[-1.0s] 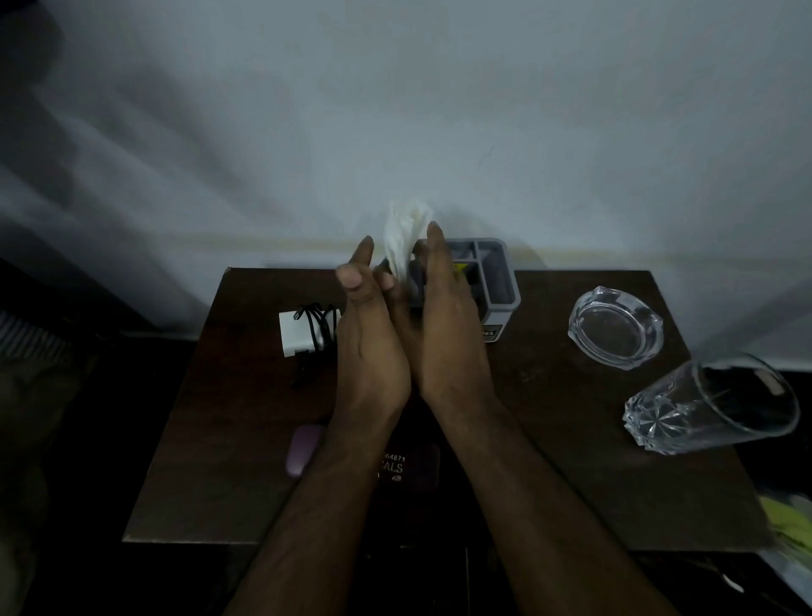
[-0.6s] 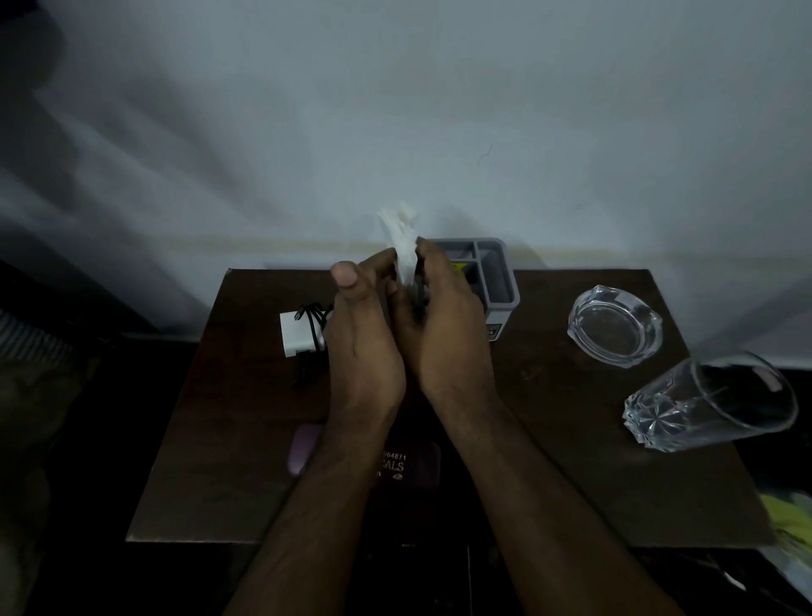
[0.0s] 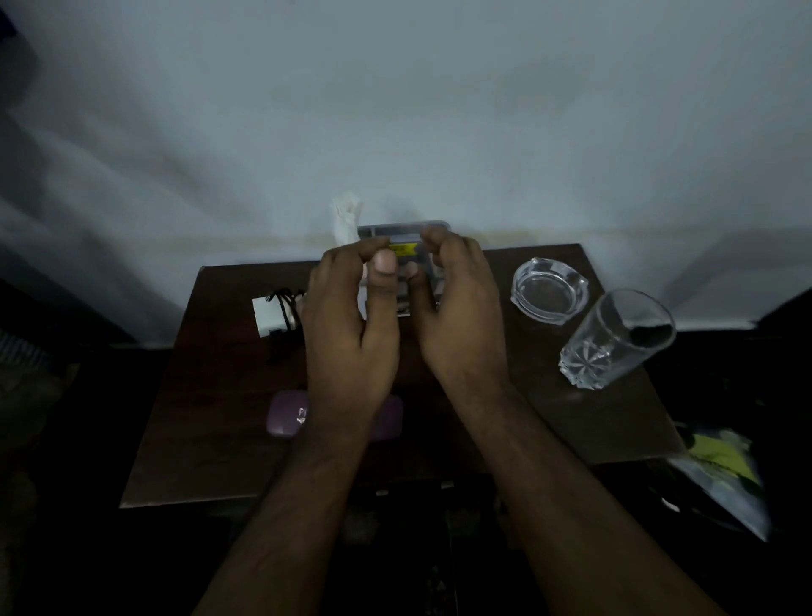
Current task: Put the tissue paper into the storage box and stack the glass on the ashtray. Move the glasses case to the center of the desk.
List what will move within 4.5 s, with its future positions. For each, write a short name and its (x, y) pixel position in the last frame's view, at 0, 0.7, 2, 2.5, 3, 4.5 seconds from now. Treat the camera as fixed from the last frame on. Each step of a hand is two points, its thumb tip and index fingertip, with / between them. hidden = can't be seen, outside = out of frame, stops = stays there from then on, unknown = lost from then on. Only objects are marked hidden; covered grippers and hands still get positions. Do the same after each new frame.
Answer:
clear drinking glass: (614, 339) (614, 339) (565, 256) (565, 259) stops
purple glasses case: (334, 415) (334, 415) (334, 415) (334, 415) (334, 415) (405, 372)
left hand: (373, 253)/(382, 247) (570, 365)/(561, 304) (544, 331)/(534, 246) (546, 314)/(536, 244) (392, 362)/(393, 330) (404, 384)/(364, 357)
right hand: (416, 265)/(424, 230) (595, 336)/(686, 275) (544, 262)/(598, 219) (546, 271)/(614, 218) (503, 355)/(513, 304) (424, 384)/(441, 329)

